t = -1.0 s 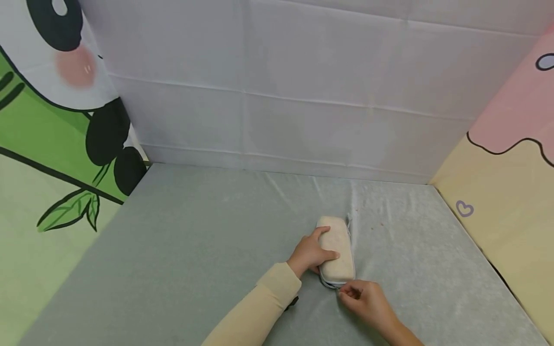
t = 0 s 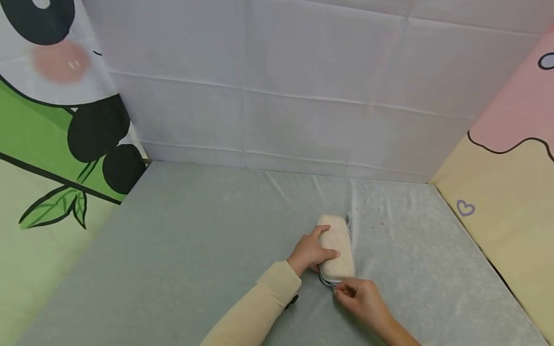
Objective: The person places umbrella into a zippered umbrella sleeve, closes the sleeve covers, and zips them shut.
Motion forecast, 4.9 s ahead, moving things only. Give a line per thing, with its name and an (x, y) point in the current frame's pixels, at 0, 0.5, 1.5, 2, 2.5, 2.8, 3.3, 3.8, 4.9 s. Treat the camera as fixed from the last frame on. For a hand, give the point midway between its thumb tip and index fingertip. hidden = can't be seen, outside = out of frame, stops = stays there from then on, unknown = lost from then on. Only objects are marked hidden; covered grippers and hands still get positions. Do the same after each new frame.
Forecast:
cream zippered umbrella case: (336, 250) (335, 250) (336, 250) (335, 250) (334, 249) (334, 249) (339, 249) (351, 248) (328, 256)
left hand: (325, 239) (325, 239) (326, 239) (324, 238) (325, 238) (325, 238) (327, 234) (322, 223) (296, 240)
right hand: (326, 292) (324, 291) (324, 292) (321, 291) (318, 289) (319, 290) (333, 286) (357, 285) (358, 276)

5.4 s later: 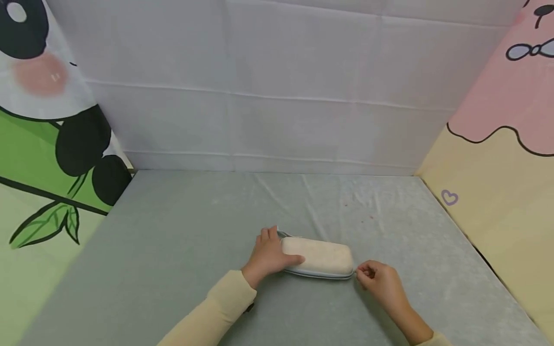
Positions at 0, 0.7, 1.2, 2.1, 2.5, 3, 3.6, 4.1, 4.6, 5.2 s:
left hand: (285, 241) (303, 254) stops
right hand: (348, 271) (348, 272) (348, 280) (343, 284) (340, 284) (337, 284) (333, 284) (331, 284) (330, 284) (326, 283)

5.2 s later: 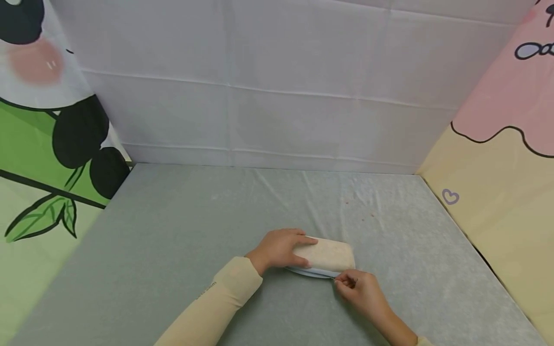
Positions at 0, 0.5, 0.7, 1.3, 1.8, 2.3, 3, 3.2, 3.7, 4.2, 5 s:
right hand: (327, 282) (325, 281) (325, 282) (323, 282) (320, 281) (317, 280) (314, 280) (313, 280) (312, 280) (309, 279) (304, 278)

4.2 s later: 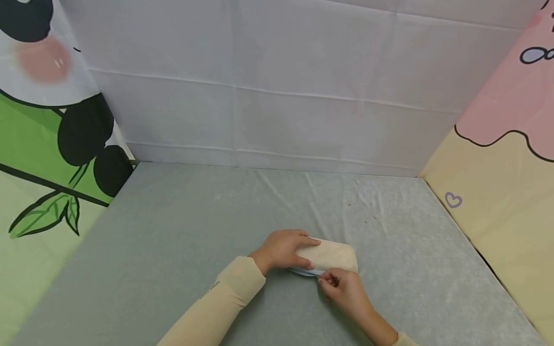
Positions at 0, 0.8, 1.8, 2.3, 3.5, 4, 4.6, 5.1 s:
right hand: (311, 280) (307, 279) (305, 279) (301, 278) (294, 277) (293, 277) (290, 277) (288, 276)

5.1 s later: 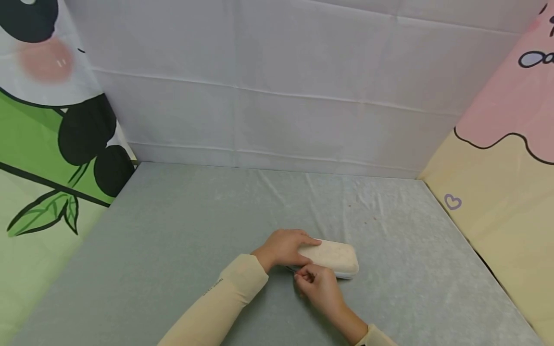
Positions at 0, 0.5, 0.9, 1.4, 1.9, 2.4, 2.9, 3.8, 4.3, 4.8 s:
cream zippered umbrella case: (321, 258) (322, 258) (322, 258) (324, 264) (324, 268) (325, 271) (330, 272) stops
left hand: (307, 251) (308, 251) (310, 253) (313, 258) (313, 262) (315, 264) (313, 268) (316, 271) stops
right hand: (288, 277) (289, 278) (293, 280) (300, 290) (310, 300) (327, 299) (338, 295) (342, 309) (341, 313) (340, 315)

